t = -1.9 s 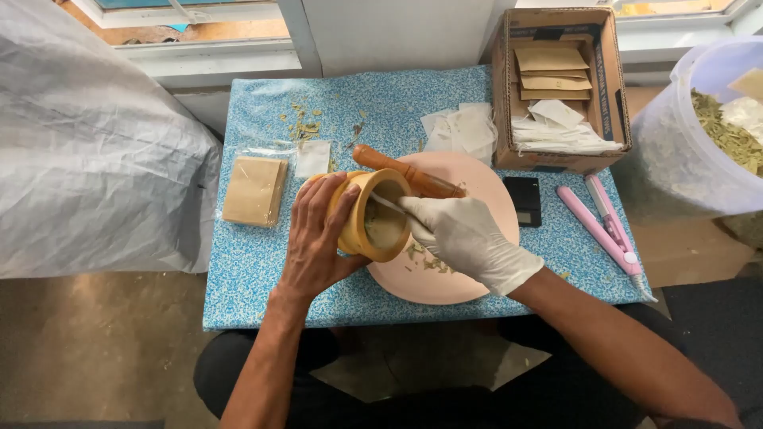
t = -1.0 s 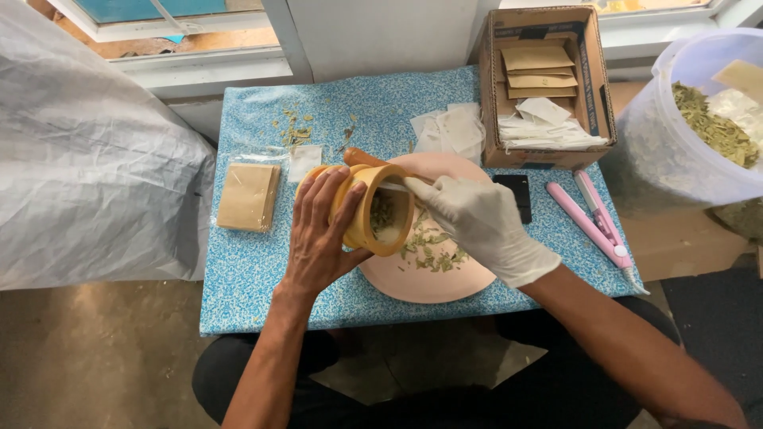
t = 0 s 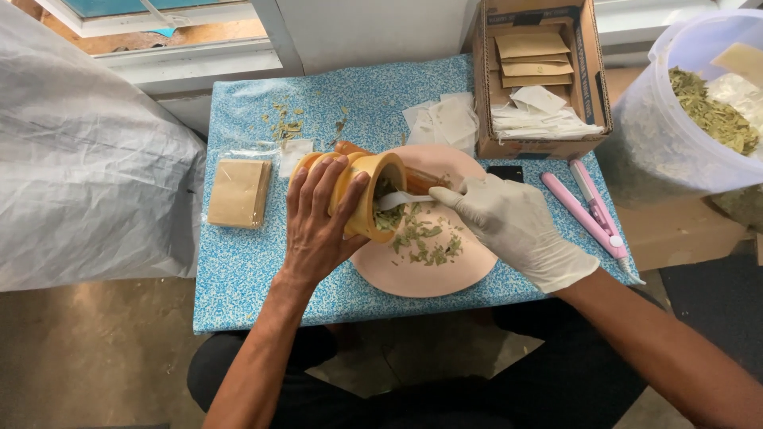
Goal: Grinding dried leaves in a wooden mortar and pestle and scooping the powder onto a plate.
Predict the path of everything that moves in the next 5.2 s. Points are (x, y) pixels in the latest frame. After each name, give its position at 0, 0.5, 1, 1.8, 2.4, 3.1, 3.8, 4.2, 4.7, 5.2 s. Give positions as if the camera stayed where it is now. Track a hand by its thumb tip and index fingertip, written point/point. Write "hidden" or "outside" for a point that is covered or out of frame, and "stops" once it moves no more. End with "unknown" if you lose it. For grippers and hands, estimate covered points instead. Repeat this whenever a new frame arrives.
white plastic spoon: (417, 198) (407, 175) (417, 195) (434, 189) (419, 197) (435, 187) (417, 207) (447, 206) (413, 172) (401, 188)
crushed dried green leaves: (393, 218) (404, 216) (409, 225) (415, 224) (413, 226) (419, 226) (420, 233) (422, 236) (416, 236) (415, 237)
left hand: (385, 224)/(366, 177) (394, 229)/(386, 185) (395, 231)/(390, 189) (388, 214)/(389, 181) (382, 214)/(392, 186) (384, 214)/(396, 189) (387, 214)/(396, 190) (388, 216)/(398, 191) (389, 207)/(386, 187) (385, 207)/(389, 183)
right hand: (460, 194)/(437, 189) (435, 178)/(411, 168) (456, 200)/(422, 186) (484, 200)/(459, 178) (448, 204)/(428, 187) (474, 196)/(447, 174) (446, 209)/(423, 194) (489, 214)/(464, 195) (427, 180)/(405, 164) (416, 194)/(398, 186)

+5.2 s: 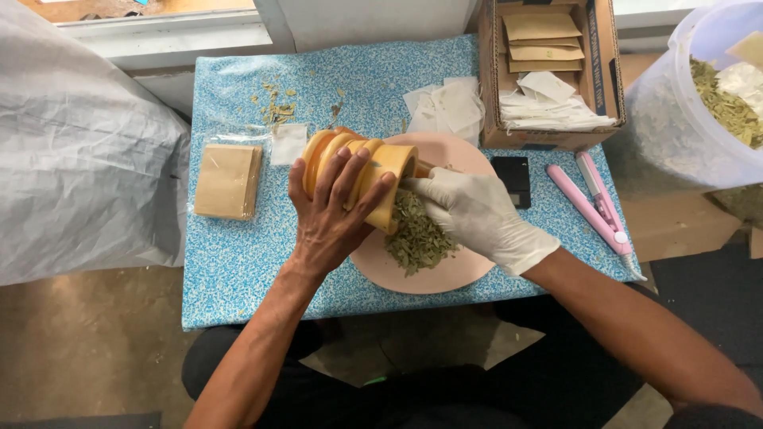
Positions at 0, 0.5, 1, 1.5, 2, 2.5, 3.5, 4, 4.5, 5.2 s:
white plastic spoon: (404, 182) (422, 169) (434, 181) (447, 192) (428, 187) (409, 181) (435, 193) (448, 200) (426, 196) (419, 203)
right hand: (420, 189)/(401, 180) (459, 185)/(438, 164) (418, 197)/(395, 179) (484, 203)/(457, 182) (416, 187)/(396, 171) (441, 191)/(422, 177) (422, 177)/(408, 173) (491, 205)/(457, 193) (470, 202)/(447, 189) (458, 205)/(436, 193)

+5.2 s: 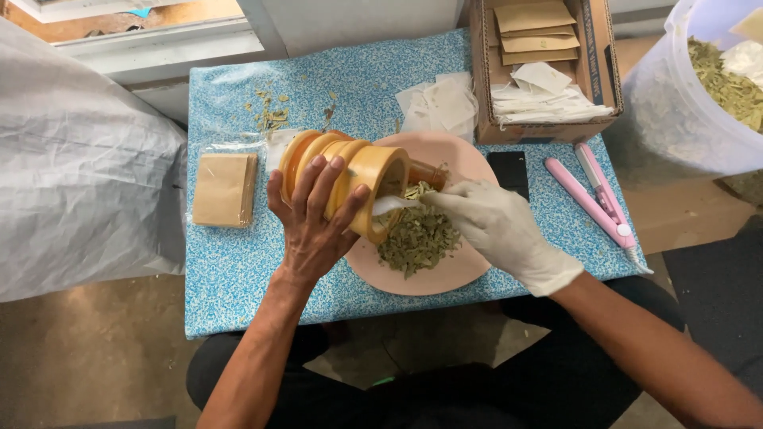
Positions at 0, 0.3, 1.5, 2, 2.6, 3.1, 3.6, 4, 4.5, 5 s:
wooden mortar: (347, 184) (347, 181) (342, 181) (339, 182) (311, 183) (276, 208) (284, 206) (279, 202) (260, 180) (263, 151)
white plastic spoon: (410, 203) (437, 203) (373, 193) (434, 208) (471, 215) (451, 193) (307, 197) (290, 194) (496, 179) (473, 197)
left hand: (380, 210)/(371, 184) (379, 208)/(369, 184) (373, 211)/(332, 183) (371, 209)/(341, 183) (340, 214)/(254, 172) (313, 240)/(214, 196) (319, 240)/(227, 195) (326, 236)/(223, 189) (310, 205)/(202, 170) (302, 172)/(199, 141)
right hand: (450, 204)/(428, 192) (478, 206)/(456, 194) (396, 204)/(378, 195) (473, 211)/(448, 202) (494, 219)/(479, 209) (494, 199)/(476, 183) (350, 184)/(339, 178) (317, 176)/(318, 184) (528, 179)/(521, 169) (493, 212)/(486, 201)

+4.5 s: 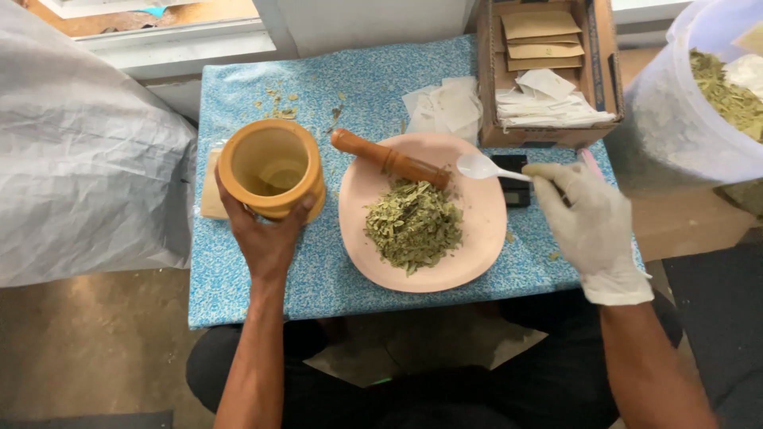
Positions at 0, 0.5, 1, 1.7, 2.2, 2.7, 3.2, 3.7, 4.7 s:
wooden mortar: (273, 170) (276, 143) (273, 129) stops
white plastic spoon: (501, 173) (485, 191) (456, 199) (435, 208) stops
wooden pestle: (390, 160) (390, 160) (390, 160) (390, 160) (380, 152) (389, 131) (340, 134) (214, 76) (230, 90)
left hand: (320, 197)/(218, 160) (313, 166)/(216, 132) (311, 147)/(209, 117) (315, 200)/(312, 201) (326, 203)/(326, 207) (385, 177)/(355, 143) (373, 150)/(357, 115) (221, 47)/(198, 54) (257, 89)/(228, 84)
right hand: (532, 179)/(525, 169) (497, 210)/(490, 200) (482, 221)/(480, 209) (419, 164)/(423, 157) (390, 173)/(394, 144) (396, 168)/(399, 131) (449, 185)/(455, 158) (440, 233)/(434, 220) (435, 241)/(420, 240)

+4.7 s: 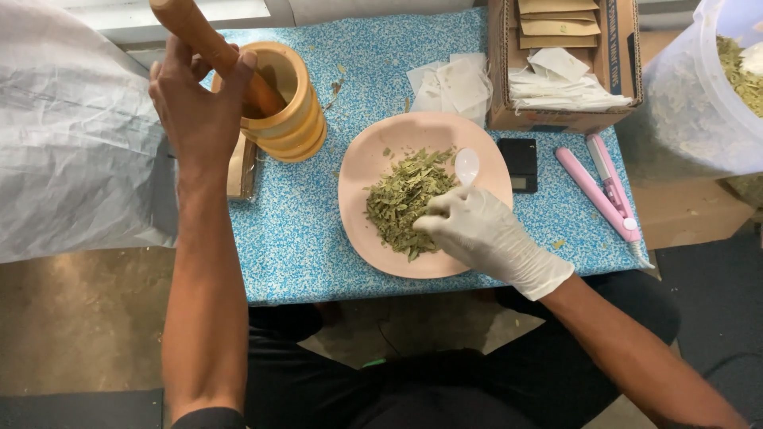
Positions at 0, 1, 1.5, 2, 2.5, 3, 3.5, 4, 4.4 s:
white plastic spoon: (466, 178) (466, 178) (466, 178) (466, 178) (466, 178) (464, 197) (457, 181) (429, 203) (470, 215)
left hand: (251, 55)/(219, 48) (230, 54)/(228, 51) (222, 46)/(233, 52) (224, 49)/(168, 21) (311, 179)/(311, 188) (341, 199)/(334, 173) (336, 196)/(336, 173) stops
right hand: (438, 227)/(423, 226) (421, 133)/(416, 124) (388, 115)/(388, 104) (443, 117)/(440, 112) (468, 187)/(467, 174) (465, 199)/(471, 164) (484, 194)/(480, 151) (481, 208)/(459, 201) (516, 223)/(496, 216)

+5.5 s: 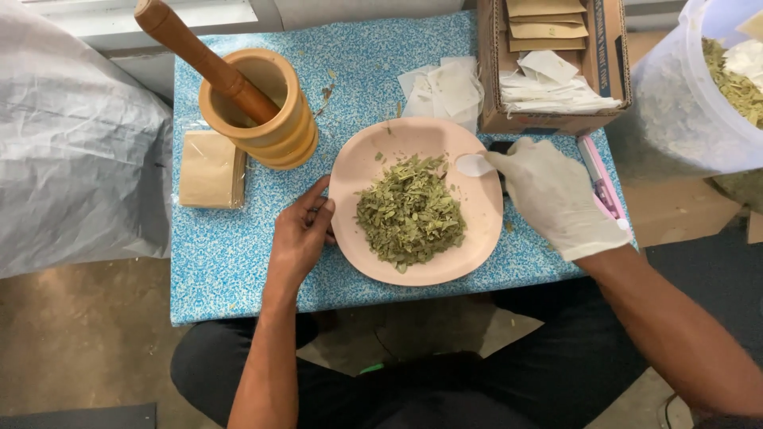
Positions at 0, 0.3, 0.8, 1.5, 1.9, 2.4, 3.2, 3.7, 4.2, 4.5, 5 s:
white plastic spoon: (488, 164) (471, 173) (475, 179) (462, 167) (473, 163) (421, 123) (430, 141) (452, 176) (449, 214) (457, 186) (427, 179)
right hand: (507, 171)/(483, 167) (489, 180)/(472, 175) (489, 186)/(472, 176) (479, 174)/(461, 162) (489, 168)/(472, 155) (435, 126)/(423, 120) (446, 147)/(434, 133) (472, 176)/(455, 172) (477, 212)/(465, 212) (475, 187)/(470, 185) (440, 177)/(429, 175)

